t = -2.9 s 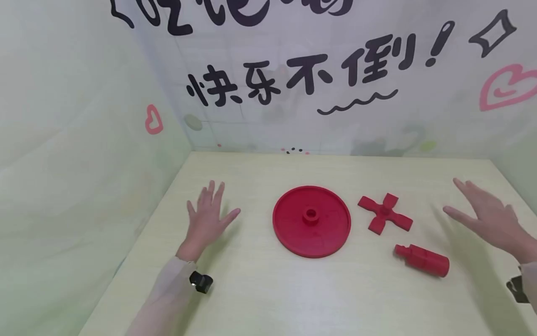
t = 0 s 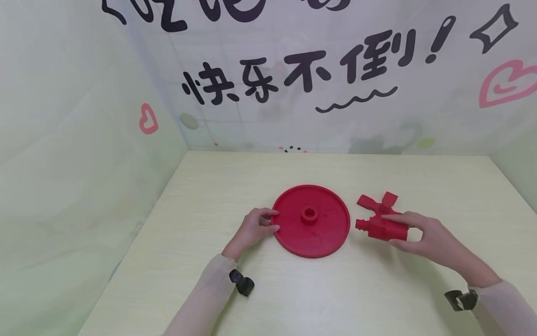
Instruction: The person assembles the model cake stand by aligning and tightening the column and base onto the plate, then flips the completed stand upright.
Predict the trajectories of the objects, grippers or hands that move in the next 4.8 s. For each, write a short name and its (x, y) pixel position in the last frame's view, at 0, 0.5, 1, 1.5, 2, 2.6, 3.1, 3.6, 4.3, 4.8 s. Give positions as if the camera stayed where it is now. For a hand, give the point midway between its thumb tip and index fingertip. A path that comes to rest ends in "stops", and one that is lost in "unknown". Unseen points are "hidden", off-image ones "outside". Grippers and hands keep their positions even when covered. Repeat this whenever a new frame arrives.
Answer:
red cylindrical column: (383, 229) (358, 215) (332, 208) (327, 204) (322, 203) (317, 203) (314, 203) stops
right hand: (376, 230) (350, 216) (328, 207) (319, 204) (314, 204) (308, 205) (302, 200) (297, 198) (293, 201) (295, 202)

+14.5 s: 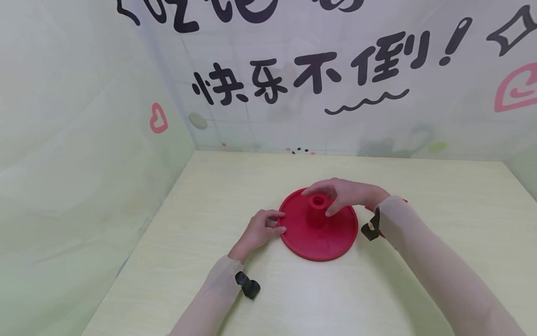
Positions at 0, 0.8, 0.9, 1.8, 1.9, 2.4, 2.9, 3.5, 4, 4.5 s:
red cross-shaped base: (405, 201) (405, 201) (405, 201) (405, 201) (405, 201) (405, 201) (405, 201) (395, 215) stops
right hand: (304, 205) (304, 206) (304, 206) (341, 193) (349, 193) (386, 200) (405, 214) (401, 222) (398, 226) (398, 226)

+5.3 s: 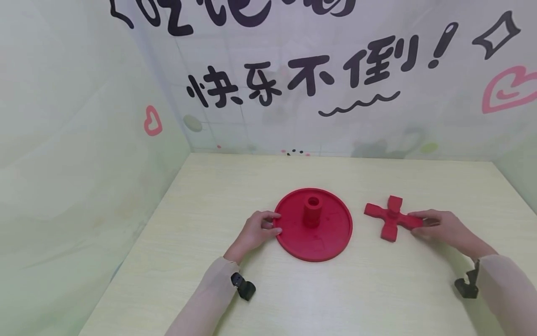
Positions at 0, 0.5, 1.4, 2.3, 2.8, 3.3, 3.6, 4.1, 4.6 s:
red cross-shaped base: (393, 217) (393, 217) (385, 214) (365, 201) (358, 193) (352, 186) (348, 182) (345, 181) (339, 179)
right hand: (400, 222) (400, 219) (394, 215) (374, 203) (368, 192) (357, 180) (350, 175) (341, 170) (327, 166)

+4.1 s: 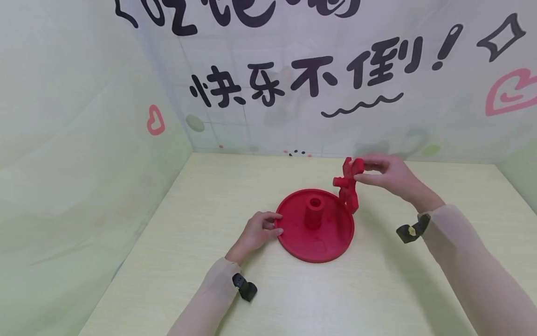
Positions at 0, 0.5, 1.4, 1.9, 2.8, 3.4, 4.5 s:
red cross-shaped base: (348, 182) (343, 180) (328, 190) (321, 193) (319, 198) stops
right hand: (344, 171) (330, 167) (307, 179) (298, 186) (288, 197) (285, 205) (318, 194)

